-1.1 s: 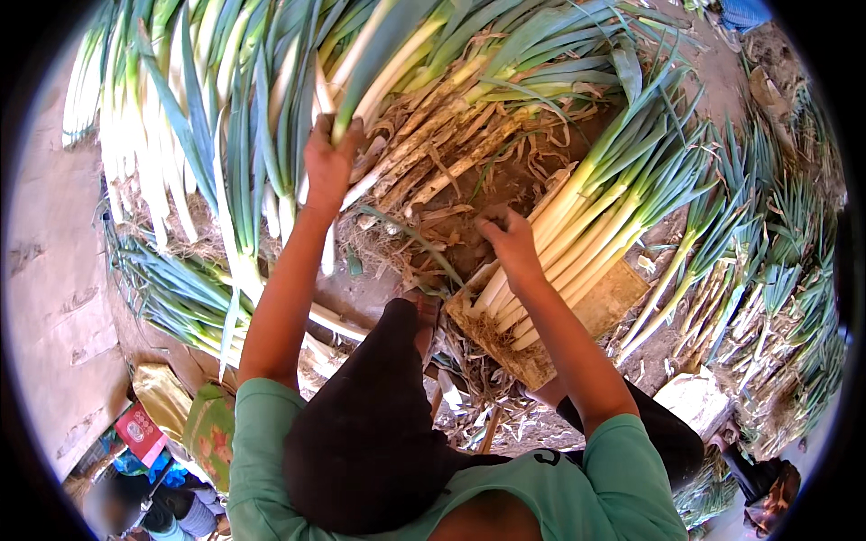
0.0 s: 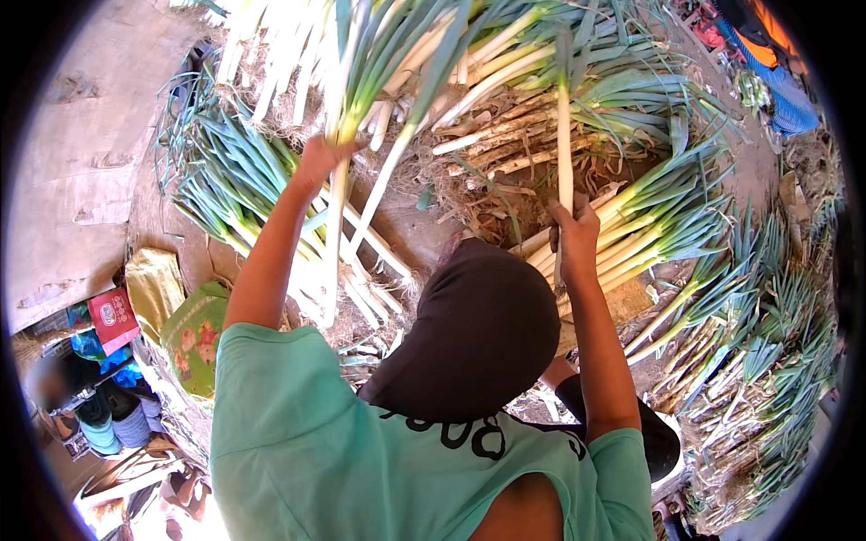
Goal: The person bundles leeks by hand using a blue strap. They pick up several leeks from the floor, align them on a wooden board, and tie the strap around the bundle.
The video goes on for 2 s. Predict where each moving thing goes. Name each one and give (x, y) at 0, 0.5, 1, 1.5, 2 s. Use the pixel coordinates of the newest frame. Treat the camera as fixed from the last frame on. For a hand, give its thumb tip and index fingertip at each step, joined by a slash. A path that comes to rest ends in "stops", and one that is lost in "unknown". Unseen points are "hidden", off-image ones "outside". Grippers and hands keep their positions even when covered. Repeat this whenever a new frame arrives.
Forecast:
bunch of leeks: (344, 142) (464, 54) (546, 114) (552, 114) (538, 127)
single long leek: (564, 128) (499, 108) (566, 131) (570, 115) (555, 128)
thin leek: (399, 146) (439, 161) stops
left hand: (361, 148)/(352, 152) outside/(454, 7) (310, 58)/(283, 60) (549, 200)/(540, 207) (539, 214)/(535, 215)
right hand: (555, 200)/(558, 198) (493, 130)/(513, 119) (533, 196)/(550, 176) (572, 140)/(543, 148) (552, 147)/(537, 148)

